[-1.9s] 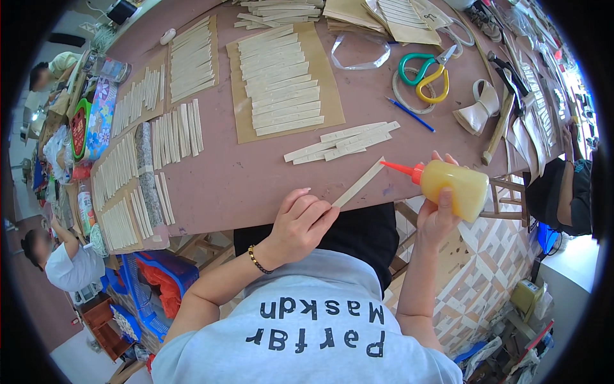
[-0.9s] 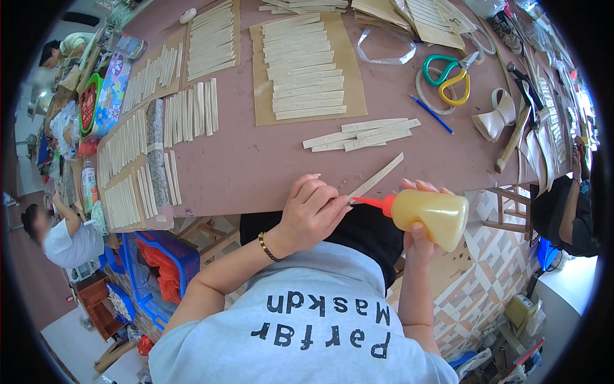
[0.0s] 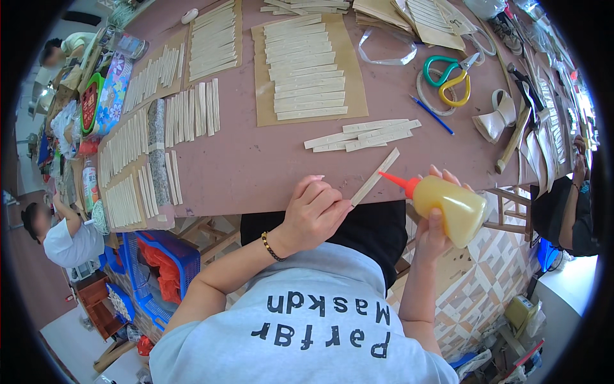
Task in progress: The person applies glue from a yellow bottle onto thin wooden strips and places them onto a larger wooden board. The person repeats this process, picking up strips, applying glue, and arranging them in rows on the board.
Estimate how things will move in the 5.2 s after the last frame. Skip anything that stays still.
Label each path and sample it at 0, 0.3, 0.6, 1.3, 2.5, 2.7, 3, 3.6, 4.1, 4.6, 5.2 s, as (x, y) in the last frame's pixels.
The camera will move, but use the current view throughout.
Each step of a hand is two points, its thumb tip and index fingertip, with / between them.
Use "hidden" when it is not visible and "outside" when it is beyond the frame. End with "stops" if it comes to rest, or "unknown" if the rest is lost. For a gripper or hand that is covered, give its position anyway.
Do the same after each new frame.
yellow glue bottle with red nozzle: (444, 204) (450, 199) (458, 189) (478, 168) (476, 159) (476, 160) (477, 162) (478, 160) (478, 162) (474, 166) (468, 168)
thin wooden strip: (375, 178) (375, 177) (375, 176) (265, 167) (179, 177) (179, 179) (186, 182) (183, 178) (178, 177) stops
left hand: (347, 209)/(347, 206) (346, 210)/(347, 207) (348, 210)/(347, 207) (244, 191)/(240, 194) (190, 207)/(187, 206) (195, 211)/(189, 207) (196, 210)/(188, 207) (199, 202)/(176, 196) (198, 204)/(177, 201) (337, 160)/(329, 139) (421, 50)/(421, 44)
right hand: (433, 212)/(464, 180) (439, 202)/(468, 173) (452, 191)/(475, 167) (490, 174)/(475, 148) (488, 164)/(474, 139) unknown

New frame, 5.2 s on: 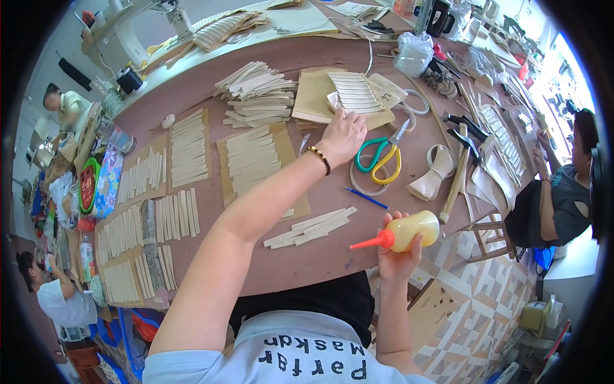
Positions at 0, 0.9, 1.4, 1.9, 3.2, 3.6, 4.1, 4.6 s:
yellow glue bottle with red nozzle: (411, 231) (410, 229) (414, 231) (429, 239) (398, 245) (384, 261) (371, 275) (380, 270)
thin wooden strip: (324, 230) (324, 230) (324, 230) (328, 254) (325, 261) stops
brown cardboard sheet with slatted piece: (360, 98) (371, 105) stops
left hand: (358, 136)/(359, 130) (346, 141)/(349, 134) (301, 232)/(287, 231) (304, 267)/(306, 259) (306, 290)/(307, 285) stops
right hand: (423, 236)/(407, 214) (421, 234)/(406, 213) (428, 234)/(411, 213) (440, 239)/(428, 222) (394, 244)/(404, 222) (377, 266)/(394, 235) (364, 282)/(379, 246) (373, 275)/(389, 242)

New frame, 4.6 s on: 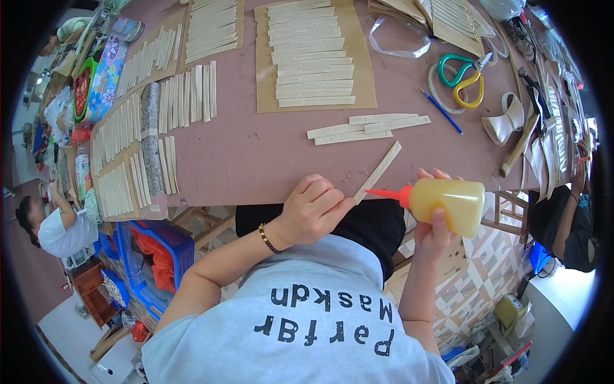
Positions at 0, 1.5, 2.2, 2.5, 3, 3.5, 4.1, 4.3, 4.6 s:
yellow glue bottle with red nozzle: (443, 204) (477, 157) (478, 159) (478, 161) (476, 168) (478, 176) (474, 183) stops
thin wooden strip: (377, 173) (192, 163) (186, 162) (184, 163) stops
thin wooden strip: (399, 123) (399, 123) (399, 123) (399, 123) (399, 123) (399, 123) (399, 123) (399, 123) (404, 137)
thin wooden strip: (353, 137) (353, 137) (353, 137) (353, 137) (353, 137) (352, 142) (366, 167) (367, 170) (386, 162)
left hand: (345, 208)/(349, 203) (193, 197)/(190, 194) (191, 196)/(187, 196) (188, 199)/(179, 206) (324, 160)/(314, 161) (323, 160)/(319, 154) (344, 203)/(342, 191) (346, 202)/(344, 191) (372, 156)/(368, 152)
right hand: (439, 209)/(457, 173) (490, 165)/(472, 134) (490, 166)/(473, 135) (490, 168)/(471, 136) (492, 178)/(474, 145) (494, 185)/(476, 152) (484, 188)/(475, 159) (487, 185)/(476, 158) (494, 189)/(479, 160)

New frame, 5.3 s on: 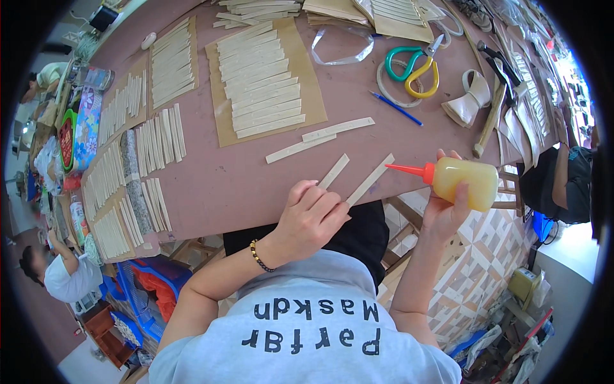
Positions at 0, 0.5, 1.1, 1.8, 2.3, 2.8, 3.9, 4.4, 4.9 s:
yellow glue bottle with red nozzle: (461, 181) (459, 181) (452, 188) (425, 213) (445, 197) (452, 191) (454, 149) (456, 152) (453, 160)
thin wooden strip: (370, 180) (370, 182) (371, 181) (370, 182) (369, 181) (369, 182) (171, 204) stops
left hand: (342, 219)/(345, 207) (337, 214)/(342, 208) (337, 214)/(342, 210) (337, 215)/(340, 214) (337, 214)/(341, 212) (339, 215)/(341, 213) (184, 234)/(182, 234) (181, 232)/(177, 234) (243, 239)/(234, 243)
right hand: (467, 181)/(466, 159) (458, 179)/(469, 159) (448, 189)/(460, 164) (417, 222)/(436, 182) (440, 200)/(458, 171) (448, 192)/(463, 166) (467, 155)/(451, 129) (467, 157)/(451, 131) (463, 163)/(447, 138)

